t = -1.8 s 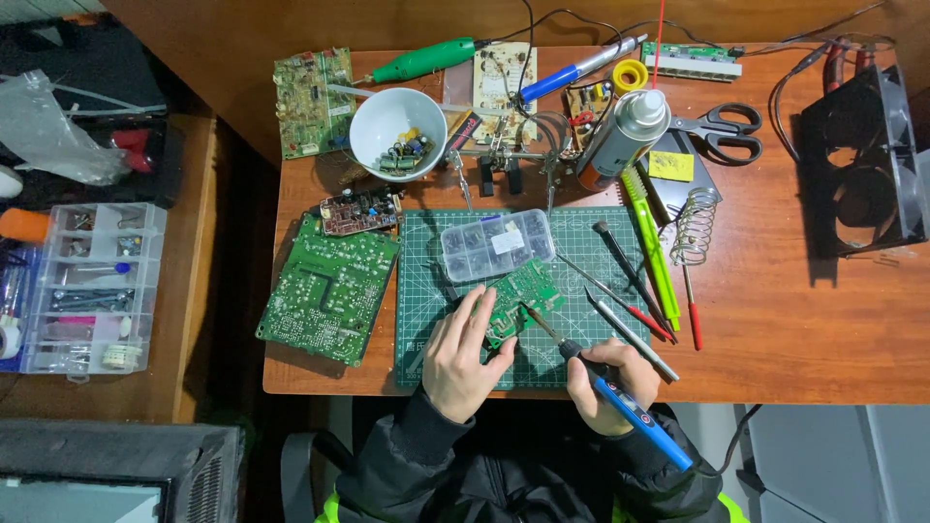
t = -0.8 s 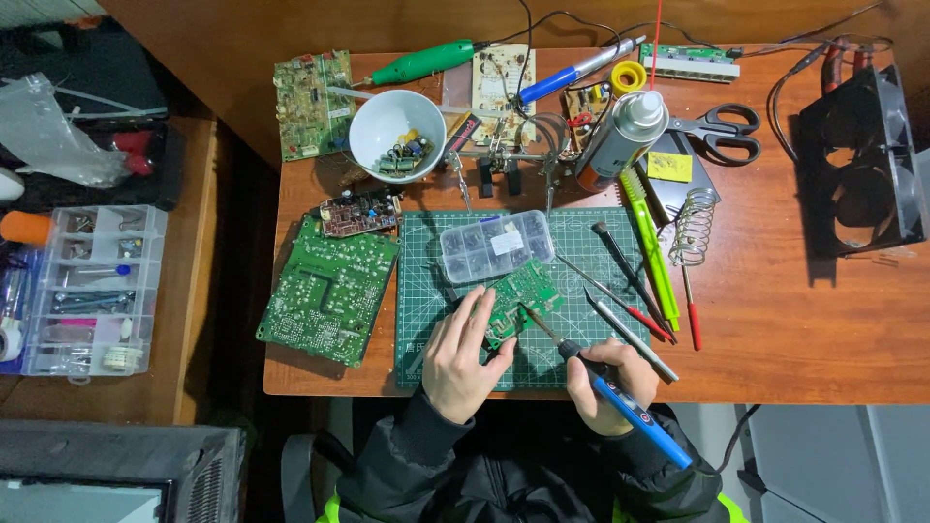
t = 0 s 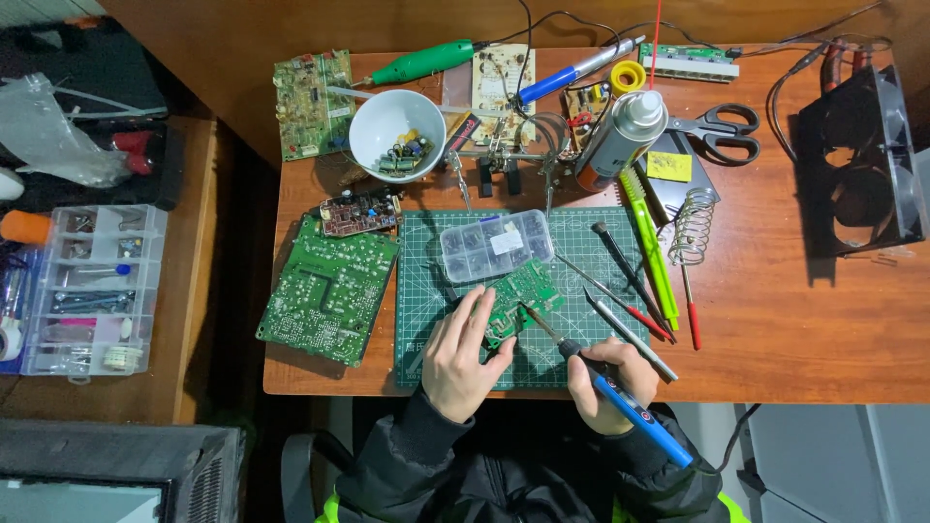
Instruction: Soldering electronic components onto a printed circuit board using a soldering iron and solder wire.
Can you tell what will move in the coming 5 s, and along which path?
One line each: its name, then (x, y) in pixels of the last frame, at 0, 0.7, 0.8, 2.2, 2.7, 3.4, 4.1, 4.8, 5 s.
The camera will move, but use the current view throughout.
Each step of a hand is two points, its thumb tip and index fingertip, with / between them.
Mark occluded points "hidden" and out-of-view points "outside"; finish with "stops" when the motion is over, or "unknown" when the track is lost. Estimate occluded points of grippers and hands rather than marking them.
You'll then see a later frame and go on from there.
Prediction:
blue corded soldering iron: (606, 388) (609, 385) (611, 386) (606, 389) (608, 391) (612, 393) (666, 399) (668, 427) (670, 430)
right hand: (573, 357)/(585, 356) (579, 355)/(590, 354) (581, 356)/(593, 353) (573, 360)/(586, 359) (575, 361)/(587, 363) (581, 362)/(591, 363) (637, 369)/(650, 373) (631, 384)/(643, 401) (633, 386)/(644, 402)

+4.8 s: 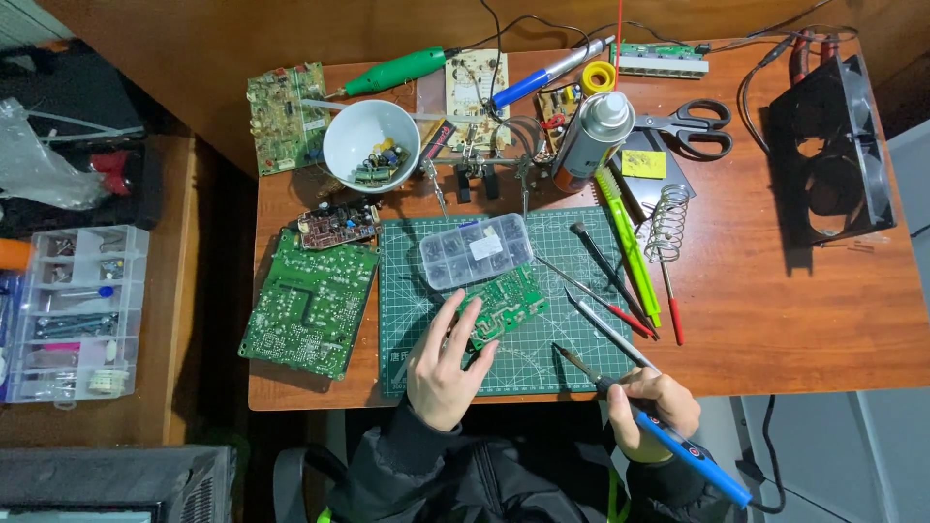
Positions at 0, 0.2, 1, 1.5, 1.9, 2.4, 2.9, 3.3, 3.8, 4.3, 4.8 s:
blue corded soldering iron: (651, 424) (652, 427) (595, 393) (598, 388) (595, 386) (595, 386) (598, 391) (599, 393) (600, 392) (598, 389) (595, 384)
right hand: (613, 383)/(626, 400) (615, 385)/(626, 400) (564, 360)/(575, 367) (569, 355)/(582, 362) (565, 354)/(577, 357) (565, 355)/(577, 358) (567, 358)/(577, 367) (572, 361)/(582, 370) (573, 360)/(583, 369) (570, 358)/(581, 364) (566, 353)/(577, 356)

